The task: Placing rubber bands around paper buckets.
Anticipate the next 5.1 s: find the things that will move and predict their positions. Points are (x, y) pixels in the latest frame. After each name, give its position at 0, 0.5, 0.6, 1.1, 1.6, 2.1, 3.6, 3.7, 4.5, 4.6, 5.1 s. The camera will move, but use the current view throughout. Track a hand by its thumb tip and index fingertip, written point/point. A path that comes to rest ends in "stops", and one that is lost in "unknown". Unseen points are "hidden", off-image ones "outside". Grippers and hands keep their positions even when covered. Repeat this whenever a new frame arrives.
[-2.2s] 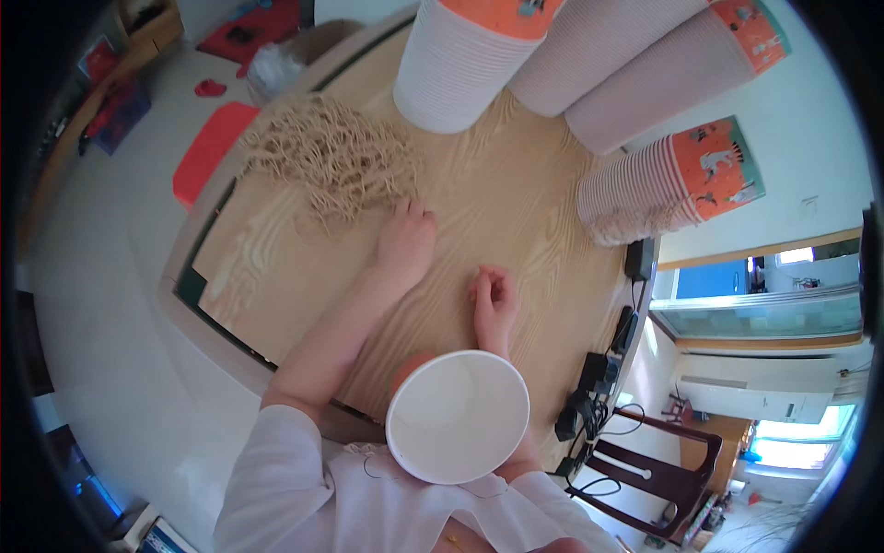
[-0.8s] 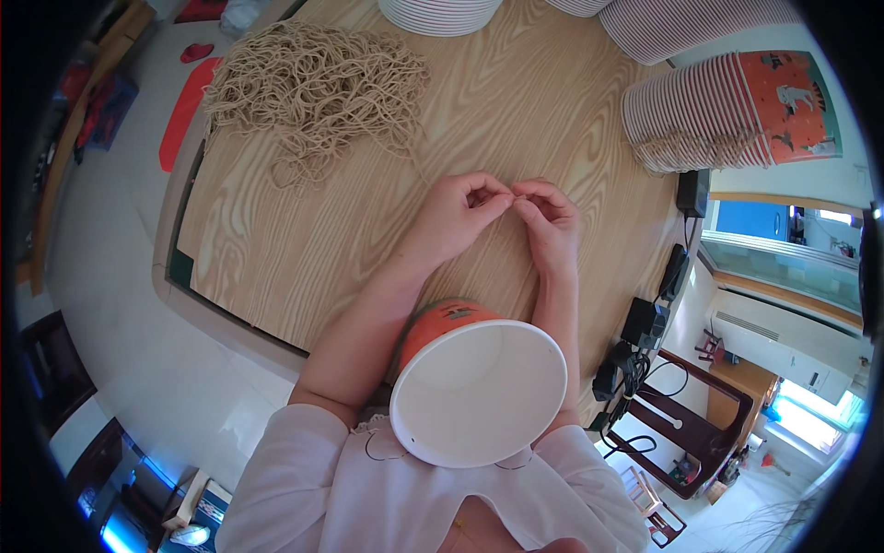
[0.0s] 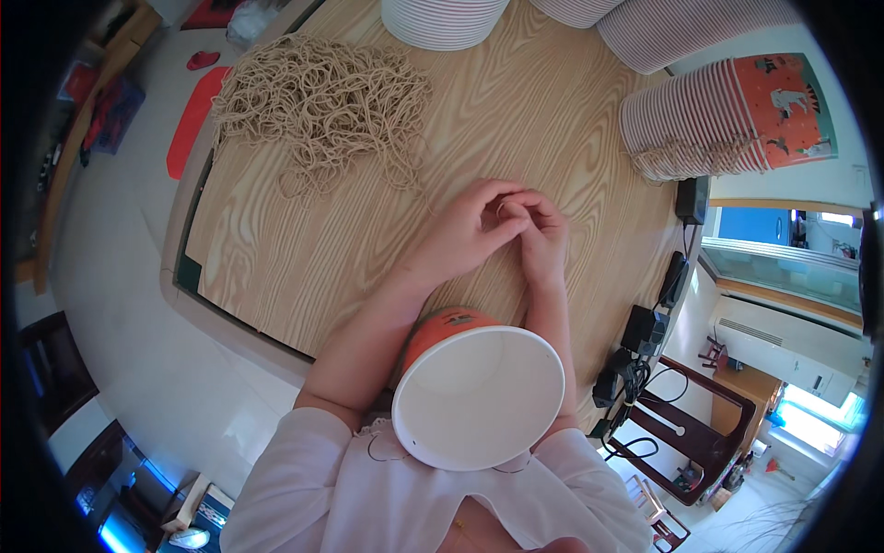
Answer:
piece of tan string: (499, 207) (498, 200) (500, 204) (508, 201) (510, 206) (498, 202) hidden hidden (366, 431) stops
left hand: (519, 218)/(518, 185) (507, 206)/(513, 184) (506, 210)/(511, 192) (500, 204)/(499, 201) (500, 209)/(501, 205) (499, 195)/(501, 191) outside outside (511, 365)/(505, 352) (506, 354)/(498, 342) (495, 342)/(487, 335)
right hand: (510, 207)/(508, 200) (513, 199)/(506, 220) (514, 198)/(506, 220) (514, 194)/(508, 215) (520, 195)/(514, 205) (506, 201)/(502, 184) (622, 283)/(602, 290) (620, 295)/(601, 303) (543, 324)/(538, 316) (535, 326)/(530, 318) (527, 327)/(523, 318)

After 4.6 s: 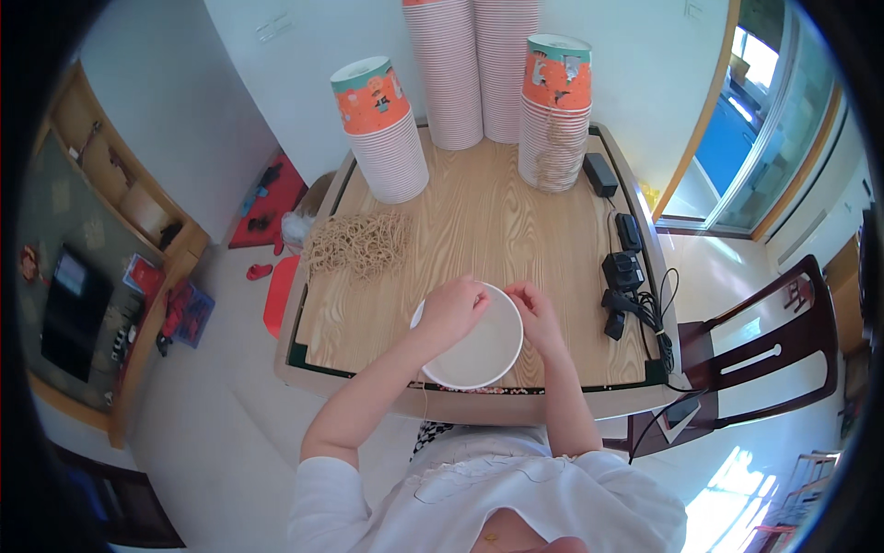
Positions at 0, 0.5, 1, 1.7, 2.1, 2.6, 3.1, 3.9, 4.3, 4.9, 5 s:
orange paper bucket with white inside: (470, 339) (470, 339) (470, 339) (470, 339) (470, 339) (470, 339) (470, 339) (470, 339) (470, 339) (469, 351) (481, 353)
piece of tan string: (425, 395) (421, 391) (473, 306) (494, 310) (503, 305) (485, 306) (488, 305) (489, 301) stops
right hand: (511, 296)/(506, 293) (507, 300)/(502, 297) (511, 300)/(509, 291) (500, 319)/(502, 309) (509, 301)/(514, 313) (514, 291)/(511, 302) (505, 297)/(502, 299) (504, 305)/(493, 297) (503, 305)/(494, 298) (502, 285)/(499, 286) (500, 281)/(497, 282)

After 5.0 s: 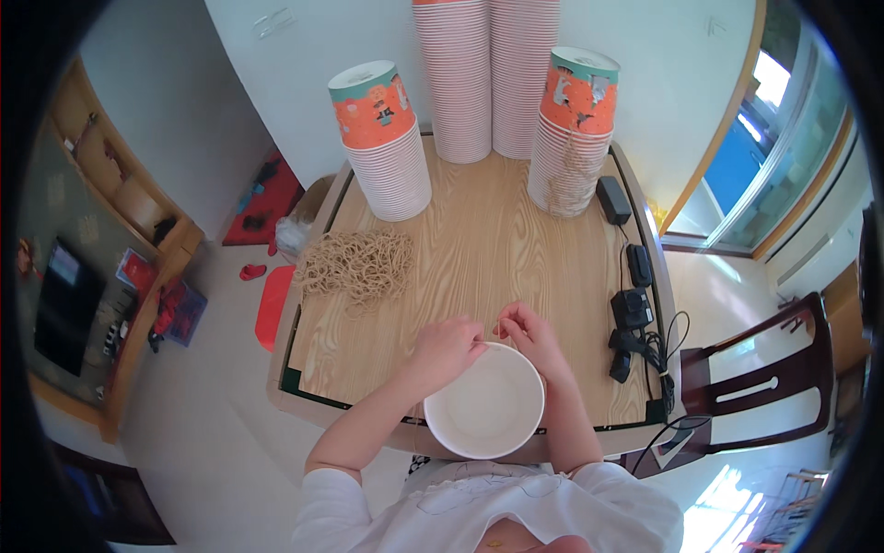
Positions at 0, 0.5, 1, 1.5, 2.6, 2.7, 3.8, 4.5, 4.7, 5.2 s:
orange paper bucket with white inside: (483, 400) (487, 381) (492, 337) stops
piece of tan string: (492, 336) (491, 324) (507, 276) (501, 275) (497, 270) (499, 266) (496, 266) (496, 267) (496, 269) (476, 290)
left hand: (480, 346)/(473, 340) (501, 305)/(505, 309) (503, 276)/(502, 277) (500, 283)/(491, 284) (491, 277)/(486, 279) (492, 276)/(486, 277) (490, 270)/(488, 270) (490, 271)/(489, 271) (490, 271)/(488, 272) (465, 292)/(466, 287)
right hand: (506, 320)/(502, 321) (502, 295)/(499, 293) (513, 252)/(517, 272) (505, 268)/(514, 275) (506, 260)/(511, 269) (506, 258)/(507, 261) (506, 267)/(506, 257) (505, 267)/(507, 261) (505, 263)/(508, 262) (501, 261)/(506, 263)

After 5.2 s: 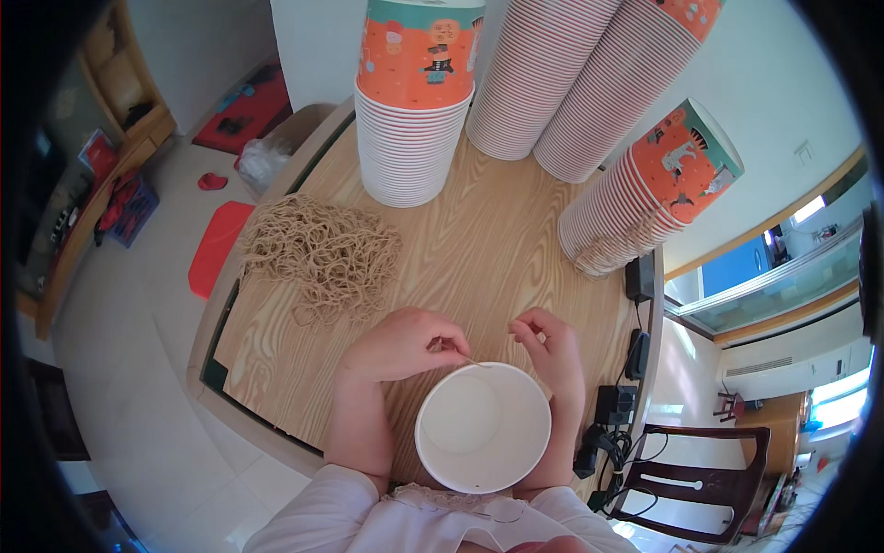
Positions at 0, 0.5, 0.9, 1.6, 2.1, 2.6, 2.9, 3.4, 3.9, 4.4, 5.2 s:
piece of tan string: (477, 364) (506, 360) (500, 358) (501, 358) (502, 354) (500, 357) (504, 358) (495, 357) (496, 358) (498, 353) (500, 364)
left hand: (463, 364)/(463, 352) (494, 353)/(492, 350) (486, 355)/(494, 349) (489, 359)/(504, 348) (495, 355)/(498, 351) (498, 349)/(500, 357) (491, 357)/(492, 351) (493, 350)/(487, 343) (493, 348)/(488, 341) (493, 340)/(489, 335) (490, 357)/(491, 357)
right hand: (514, 326)/(517, 328) (502, 328)/(502, 329) (500, 328)/(500, 332) (501, 327)/(505, 331) (506, 336)/(509, 336) (501, 344)/(508, 340) (512, 352)/(515, 339) (490, 358)/(495, 348) (488, 356)/(492, 346) (486, 345)/(490, 340) (516, 367)/(519, 358)

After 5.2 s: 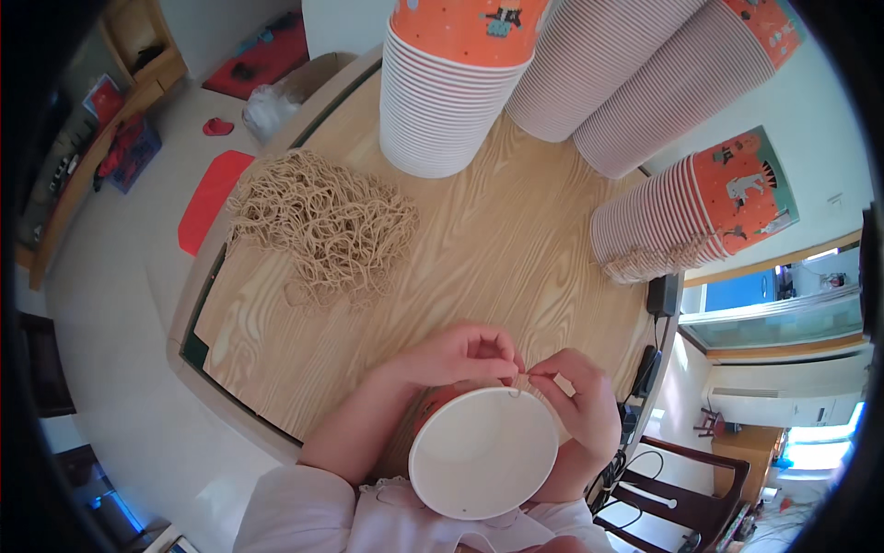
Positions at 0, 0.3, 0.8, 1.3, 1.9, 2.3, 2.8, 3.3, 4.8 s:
left hand: (510, 373)/(509, 371) (519, 372)/(514, 372) (514, 365)/(520, 364) (512, 378)/(513, 369) (508, 380)/(508, 372) (503, 374)/(508, 368) (502, 378)/(507, 371) (495, 370)/(499, 365) (496, 389)/(507, 380)
right hand: (535, 384)/(539, 375) (532, 381)/(537, 372) (532, 381)/(539, 372) (524, 381)/(534, 373) (521, 381)/(531, 368) (520, 381)/(524, 365) (509, 391)/(508, 377) (514, 399)/(505, 390) (513, 389)/(511, 382)

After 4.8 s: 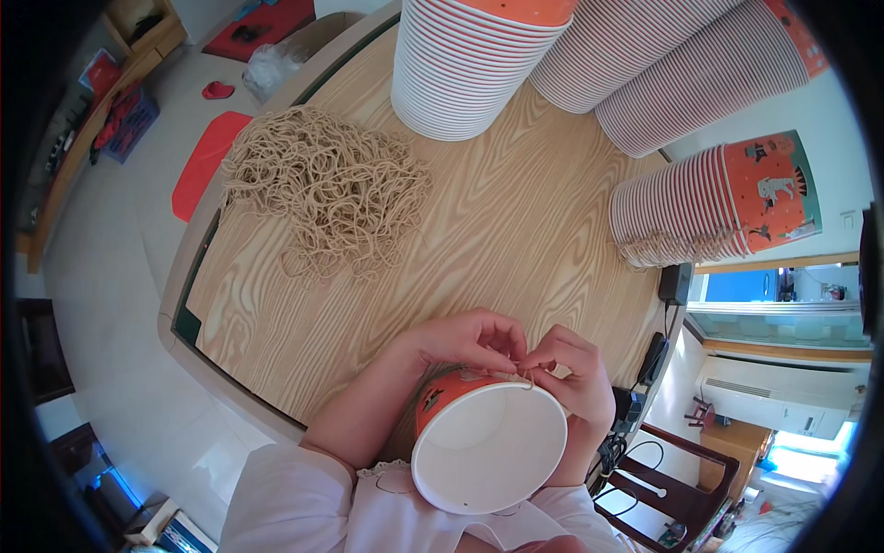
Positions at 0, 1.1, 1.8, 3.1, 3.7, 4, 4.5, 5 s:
left hand: (507, 372)/(519, 363) (507, 363)/(514, 357) (508, 365)/(512, 357) (510, 361)/(514, 354) (517, 354)/(520, 351) stops
right hand: (526, 373)/(524, 366) (533, 365)/(534, 355) (538, 364)/(539, 354) (540, 367)/(538, 357) (533, 364)/(534, 351) (536, 363)/(537, 350) (533, 355)/(531, 341) (531, 368)/(526, 356)

